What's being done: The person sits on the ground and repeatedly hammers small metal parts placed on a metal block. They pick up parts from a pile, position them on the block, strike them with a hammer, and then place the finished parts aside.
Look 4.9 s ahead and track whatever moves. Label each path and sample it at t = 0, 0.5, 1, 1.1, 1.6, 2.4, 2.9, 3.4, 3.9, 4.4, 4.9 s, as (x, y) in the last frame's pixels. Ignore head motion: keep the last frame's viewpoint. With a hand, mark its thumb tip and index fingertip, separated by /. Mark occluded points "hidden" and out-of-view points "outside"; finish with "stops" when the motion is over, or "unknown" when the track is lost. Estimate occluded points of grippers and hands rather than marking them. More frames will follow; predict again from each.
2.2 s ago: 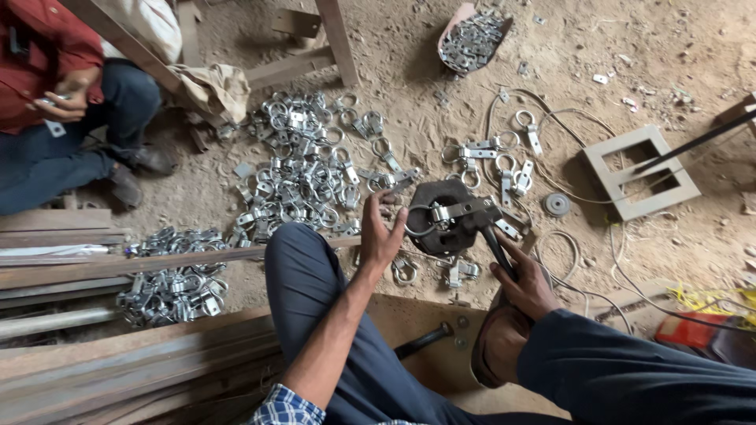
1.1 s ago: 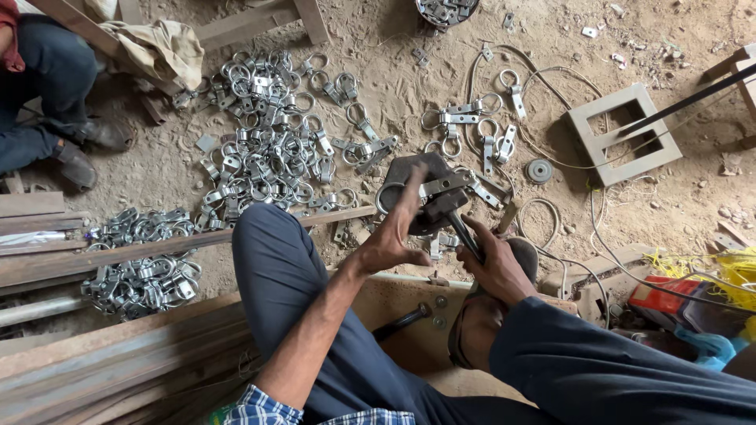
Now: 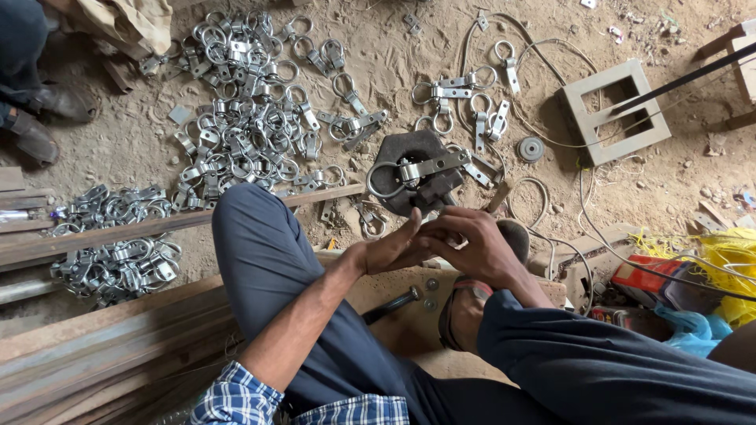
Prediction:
left hand: (416, 208)/(448, 250) (414, 213)/(421, 261) (426, 232)/(440, 252) (424, 231)/(437, 252) (417, 227)/(433, 252) (401, 223)/(431, 232) (395, 229)/(427, 229) (408, 204)/(464, 241) (404, 203)/(463, 239) (407, 201)/(461, 239) (407, 201)/(465, 248)
right hand: (425, 246)/(427, 233) (430, 241)/(426, 231) (425, 247)/(422, 233) (426, 247)/(423, 234) (425, 243)/(424, 234) (429, 240)/(430, 235) (430, 242)/(434, 237) (420, 251)/(415, 231) (418, 250)/(413, 232) stops

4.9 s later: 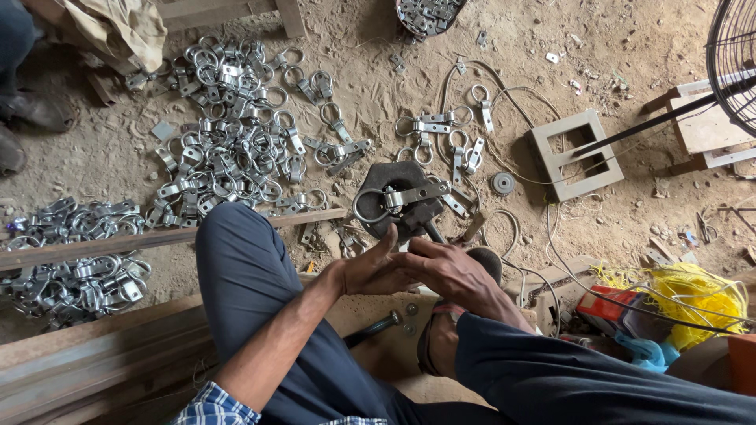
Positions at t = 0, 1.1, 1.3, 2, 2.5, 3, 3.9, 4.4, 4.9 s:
left hand: (391, 225)/(445, 272) (428, 264)/(432, 211) (426, 240)/(431, 232) (431, 229)/(437, 224) (385, 213)/(376, 172) (377, 211)/(372, 172) stops
right hand: (409, 271)/(392, 255) (398, 284)/(391, 228) (393, 271)/(390, 224) (401, 266)/(398, 227) (402, 242)/(417, 195) (410, 243)/(416, 199) stops

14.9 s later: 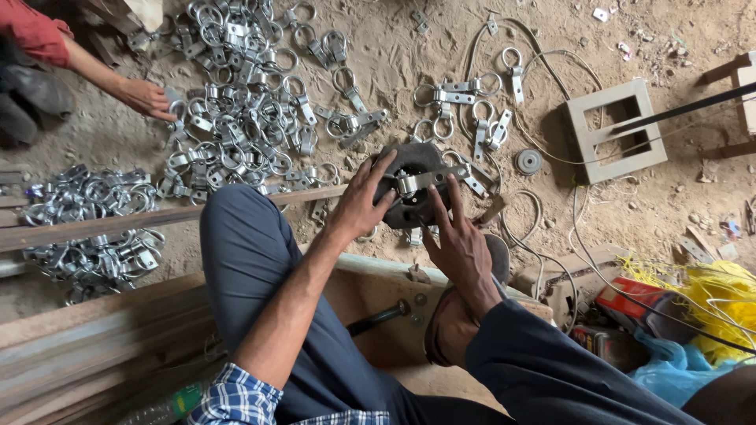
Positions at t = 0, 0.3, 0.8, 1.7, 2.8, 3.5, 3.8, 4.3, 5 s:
dark bolt-shaped punch: (380, 319) (380, 319) (391, 284) (414, 207) (472, 166) (464, 174) (449, 167) (466, 156) (473, 159)
left hand: (397, 195)/(391, 150) (396, 215)/(386, 195) (391, 312)/(392, 303) (418, 221)/(419, 205) (412, 169)/(398, 139) (403, 165)/(394, 141) (389, 166)/(394, 143) (389, 165)/(392, 141) (381, 169)/(380, 145)
right hand: (426, 231)/(435, 187) (429, 230)/(436, 183) (429, 229)/(435, 181) (457, 226)/(496, 172) (478, 182)/(487, 163) (465, 187)/(474, 167) (455, 186)/(465, 164) (462, 169)/(482, 158) (472, 170)/(494, 159)

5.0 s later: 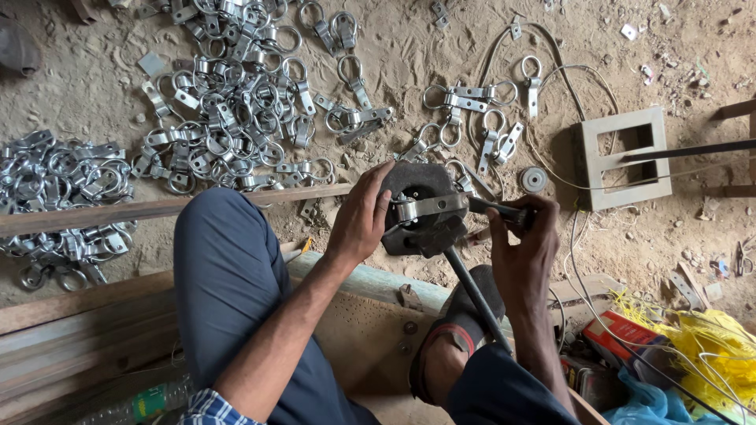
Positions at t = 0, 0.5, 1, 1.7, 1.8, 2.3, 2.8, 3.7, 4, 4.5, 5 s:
black-handled hammer: (462, 272) (462, 272) (462, 272) (496, 256) (517, 249) (501, 219) (489, 192) (510, 196) (543, 204) (537, 216) (526, 208)
dark bolt-shaped punch: (499, 210) (483, 210) (481, 206) (389, 163) (356, 157) (358, 176) (353, 221) (341, 171) (424, 194) (496, 217) (480, 216)
steel strap with ring: (409, 210) (417, 212) (411, 207) (411, 207) (411, 207) (413, 205) (411, 215) (409, 203) (425, 205) stops
left hand: (388, 191)/(390, 162) (412, 193)/(412, 167) (464, 217)/(470, 194) (403, 173)/(407, 164) (387, 165)/(382, 151) (390, 204)/(366, 183) (391, 231)/(361, 224) (358, 171)/(356, 169) (431, 197)/(434, 186) (438, 225)/(435, 181) (433, 229)/(414, 182)
right hand: (490, 210)/(518, 202) (475, 211)/(499, 201) (458, 233)/(519, 183) (496, 274)/(490, 274) (508, 267)/(499, 274) (472, 224)/(479, 225) (460, 194)/(466, 193) (475, 199)/(489, 202) (511, 202)/(515, 205) (507, 224)/(504, 223) (503, 214)/(498, 218)

